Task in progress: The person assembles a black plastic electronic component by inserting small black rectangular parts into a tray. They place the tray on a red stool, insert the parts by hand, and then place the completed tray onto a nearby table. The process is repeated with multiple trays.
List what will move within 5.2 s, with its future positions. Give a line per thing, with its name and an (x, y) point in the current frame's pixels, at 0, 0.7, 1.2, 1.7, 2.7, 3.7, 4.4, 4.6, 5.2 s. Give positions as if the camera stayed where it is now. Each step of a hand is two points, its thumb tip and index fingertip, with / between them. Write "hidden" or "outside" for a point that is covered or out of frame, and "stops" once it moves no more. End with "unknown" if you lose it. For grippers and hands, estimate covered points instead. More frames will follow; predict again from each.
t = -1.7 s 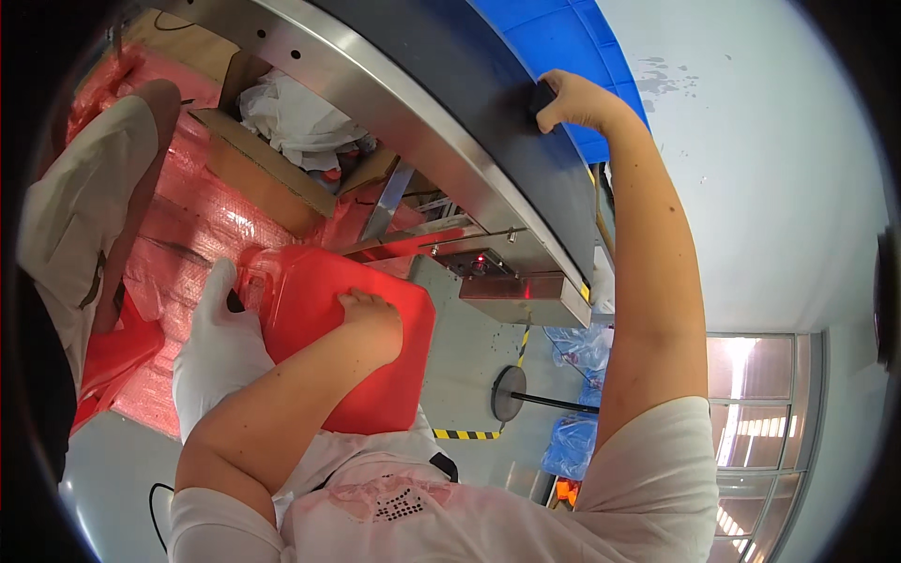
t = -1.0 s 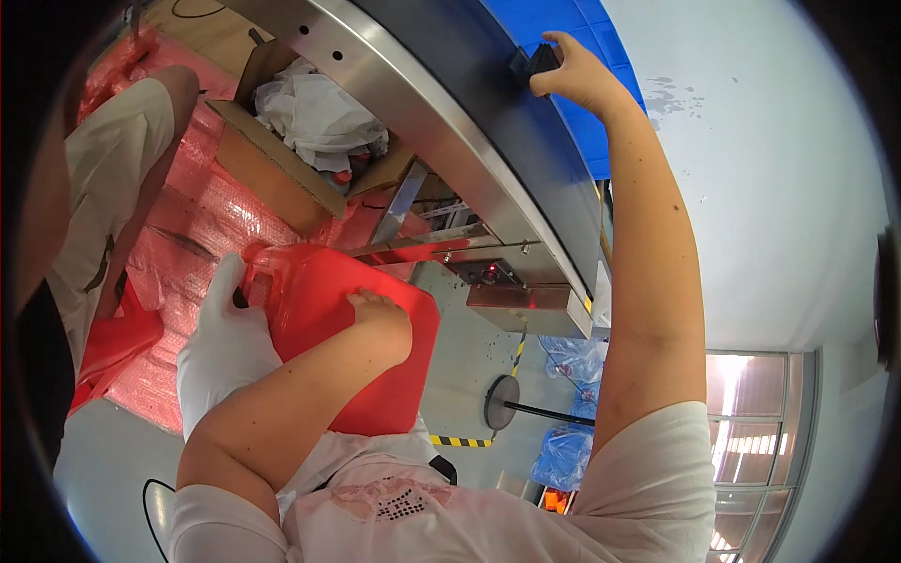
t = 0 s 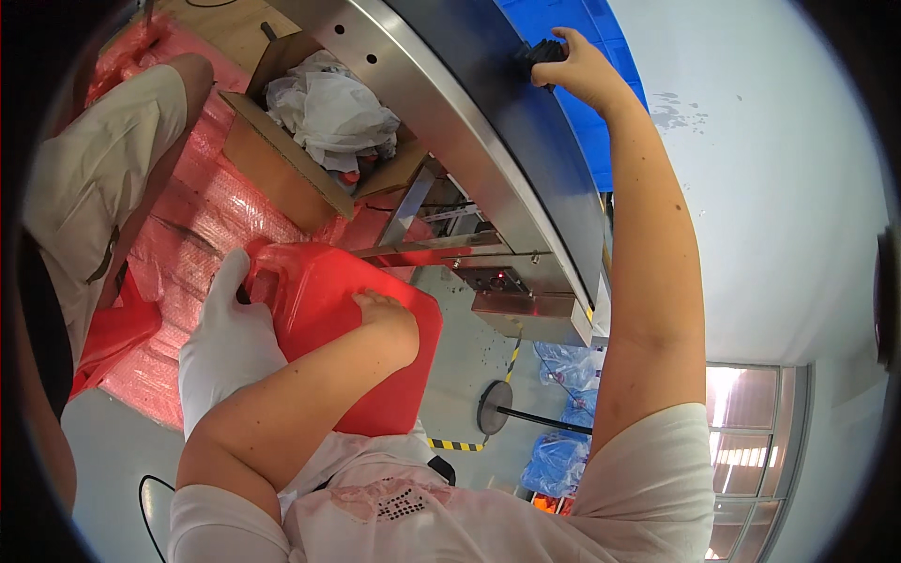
stack of small black parts: (546, 56) (550, 40) (527, 72) (595, 174) (613, 240) stops
black plastic tray: hidden outside outside outside (392, 135) (318, 307) (344, 351) (358, 355) (358, 355)
left hand: (402, 344)/(391, 307) (402, 340)/(389, 309) (390, 348)/(375, 319) (375, 338)/(362, 307) (402, 326)/(402, 298) (233, 393)/(224, 344) (289, 358)/(274, 333) (365, 336)/(362, 308) (506, 70)/(500, 40)
right hand: (539, 78)/(555, 37) (539, 57)/(564, 24) (528, 90)/(539, 49) (591, 193)/(606, 170) (607, 280)/(623, 289) (402, 426)/(405, 421) (572, 346)/(563, 337) (641, 244)/(625, 232) (590, 179)/(586, 190)

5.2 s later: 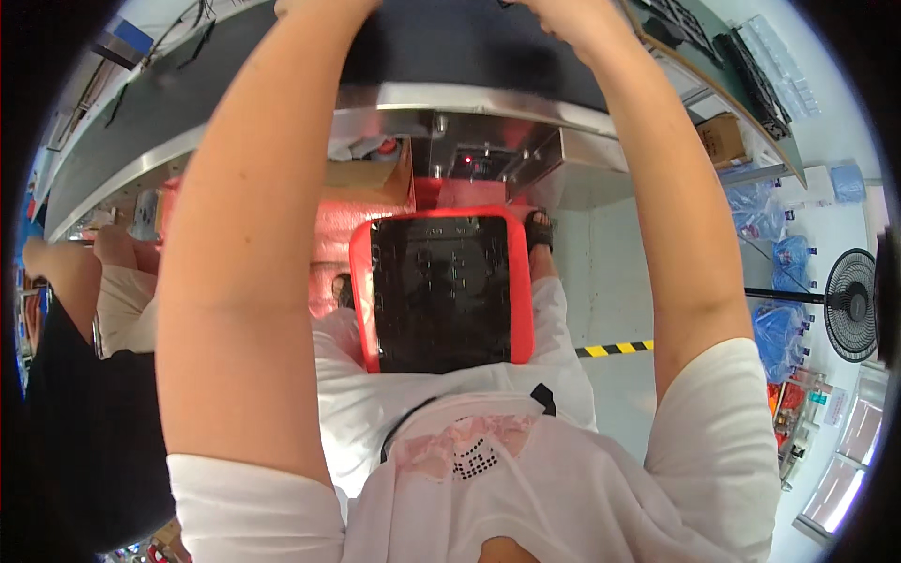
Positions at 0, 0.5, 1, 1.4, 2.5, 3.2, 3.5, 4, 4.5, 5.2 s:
small black rectangular part: (507, 3) (454, 260) (443, 258) (441, 260) stops
small black rectangular part: (194, 46) hidden hidden hidden (551, 52) (473, 263) stops
small black rectangular part: (115, 106) (115, 106) (115, 106) hidden hidden (383, 252) (407, 319) (411, 328) (411, 323) (442, 337)
small black rectangular part: hidden hidden hidden hidden hidden hidden hidden (488, 6) (568, 12) (528, 265)
small black rectangular part: hidden hidden hidden hidden hidden (183, 71) (183, 71) (183, 71) (183, 71) (340, 163)
left hand: outside (363, 24)/(354, 51) (405, 257)/(405, 269) (402, 269)/(389, 271) outside (364, 251)/(368, 279) (402, 315)/(412, 332) (407, 326)/(398, 348) (414, 333)/(394, 345) (499, 2)/outside
right hand: outside/(528, 2) (452, 272)/(462, 285) (454, 267)/(462, 271) (454, 270)/(469, 271) (544, 22)/(562, 40) (481, 277)/(491, 253) (477, 273)/(481, 245) (574, 33)/(556, 34) (558, 3)/(583, 10) (536, 270)/(541, 278)

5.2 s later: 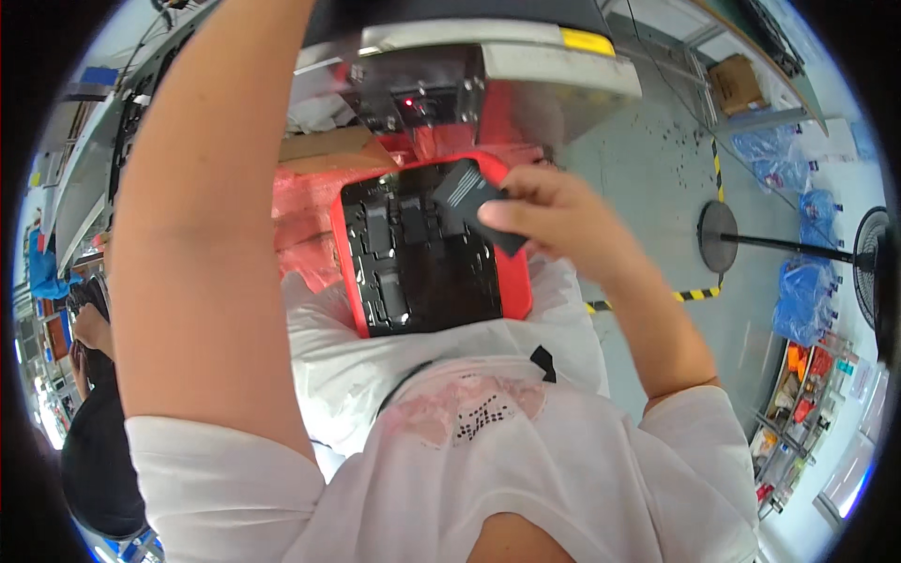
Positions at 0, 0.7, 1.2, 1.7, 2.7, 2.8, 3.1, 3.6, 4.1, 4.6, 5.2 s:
black plastic tray: (141, 106) (141, 106) (141, 106) (454, 11) (365, 299) (382, 291) (437, 234) (431, 248) stops
small black rectangular part: (479, 204) (470, 259) (467, 280) (467, 280) hidden hidden hidden hidden hidden hidden hidden
small black rectangular part: (226, 141) (458, 244) (430, 286) (435, 279) hidden hidden hidden hidden hidden hidden hidden
small black rectangular part: hidden hidden hidden hidden (79, 166) (79, 166) (79, 166) (79, 166) (79, 166) (79, 166) outside
small black rectangular part: hidden hidden hidden hidden hidden hidden hidden hidden hidden (129, 90) outside
left hand: outside (468, 273)/(472, 149) (436, 307)/(429, 257) (428, 274)/(413, 240) (281, 330)/(287, 313) (303, 307)/(314, 295) (366, 244)/(356, 236) (364, 259)/(359, 254) (369, 254)/(359, 253) (315, 173)/(318, 171) (235, 9)/outside
right hand: (488, 208)/(503, 218) (435, 289)/(444, 269) (465, 253)/(476, 240) (528, 73)/(512, 15) (443, 311)/(472, 249) (446, 289)/(466, 251) (496, 231)/(508, 219) (486, 256)/(515, 247) (487, 250)/(525, 254) outside outside

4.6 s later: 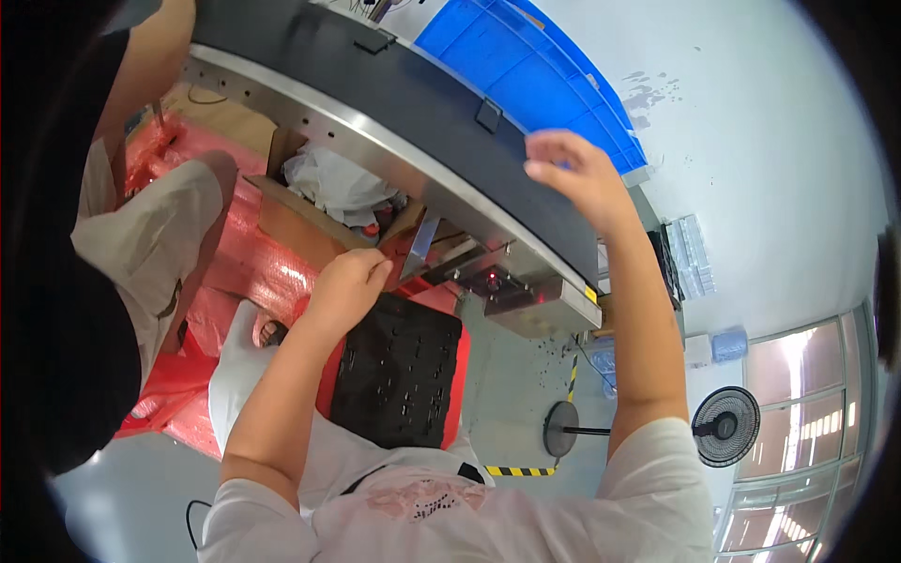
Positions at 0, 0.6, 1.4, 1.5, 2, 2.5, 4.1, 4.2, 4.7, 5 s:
small black rectangular part: (489, 115) (555, 178) (405, 343) stops
small black rectangular part: (373, 41) (442, 81) (426, 216) (424, 235) (417, 332) (379, 339) (382, 333) stops
small black rectangular part: hidden hidden hidden hidden hidden hidden (457, 333) (446, 348) stops
left hand: (389, 268)/(380, 266) (427, 86)/(455, 66) (523, 174)/(518, 134) (534, 181)/(533, 136) (405, 352)/(439, 304) (368, 353)/(387, 315) (425, 45)/(448, 32) (414, 67)/(425, 55) (473, 121)/(470, 79) (451, 318)/(495, 268)
right hand: (532, 169)/(532, 143) (567, 182)/(570, 156) (412, 350)/(411, 327) (411, 349)/(412, 326) (422, 364)/(432, 341) (445, 385)/(437, 356) (452, 328)/(453, 298) (438, 345)/(436, 328) (426, 365)/(433, 340) (413, 387)/(428, 356)

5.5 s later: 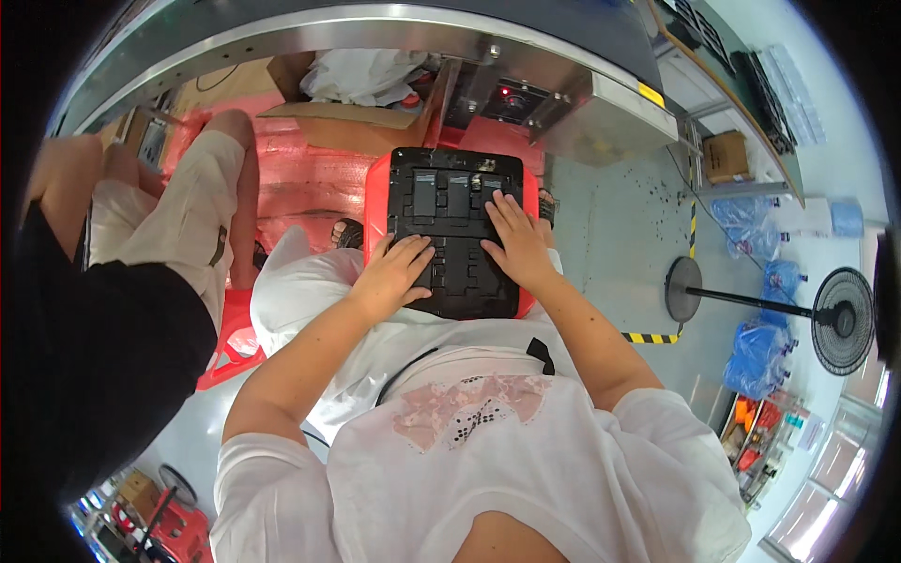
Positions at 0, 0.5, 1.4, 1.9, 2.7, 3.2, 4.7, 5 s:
black plastic tray: hidden (80, 121) (80, 121) (80, 121) (80, 121) (80, 121) (459, 245) (460, 235)
small black rectangular part: hidden outside (530, 109) (493, 267) (489, 266) (489, 266) hidden hidden
small black rectangular part: hidden hidden hidden hidden (466, 280) (452, 264) hidden hidden
left hand: (424, 293)/(432, 251) (432, 295)/(435, 254) outside unknown
right hand: (485, 244)/(491, 203) (481, 60)/(475, 38) (561, 107)/(541, 68) (491, 255)/(484, 247) (498, 303)/(495, 292) (541, 191)/(520, 180) (526, 233)/(519, 231) (519, 243)/(535, 226)

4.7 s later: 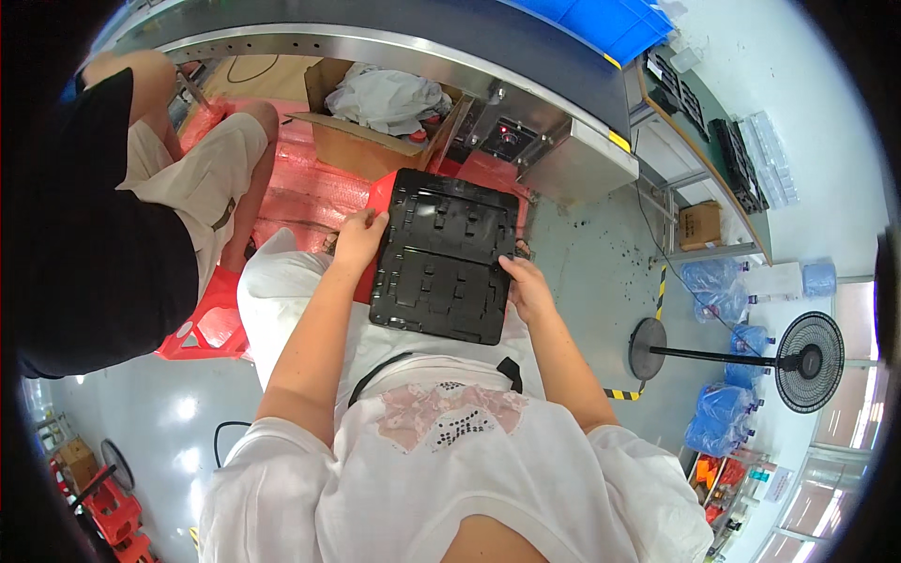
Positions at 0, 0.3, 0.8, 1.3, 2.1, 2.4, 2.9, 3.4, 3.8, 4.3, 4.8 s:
small black rectangular part: hidden hidden hidden (493, 12) (581, 53) (609, 65) (497, 181) (446, 222) (458, 202) stops
small black rectangular part: hidden hidden hidden hidden outside (486, 4) (483, 111) (414, 218) (415, 219) (429, 198) (429, 198)
small black rectangular part: hidden hidden hidden hidden outside outside outside outside (511, 18) (574, 53) (586, 114)
left hand: (385, 216)/(374, 215) (385, 251)/(377, 241) (381, 249)/(376, 243) (379, 251)/(375, 245) (439, 8)/outside (482, 19)/outside (483, 155)/(499, 80) (418, 237)/(420, 202) (413, 230)/(424, 205) (443, 158)/(459, 142) (511, 30)/(517, 14)
right hand: (502, 261)/(497, 261) (494, 275)/(511, 264) (485, 277)/(513, 261) (490, 280)/(507, 278) (588, 64)/(578, 30) (616, 80)/(615, 49) (508, 172)/(500, 147) (445, 240)/(450, 213) (448, 227)/(446, 210) (589, 58)/(591, 30) (603, 95)/(596, 72)

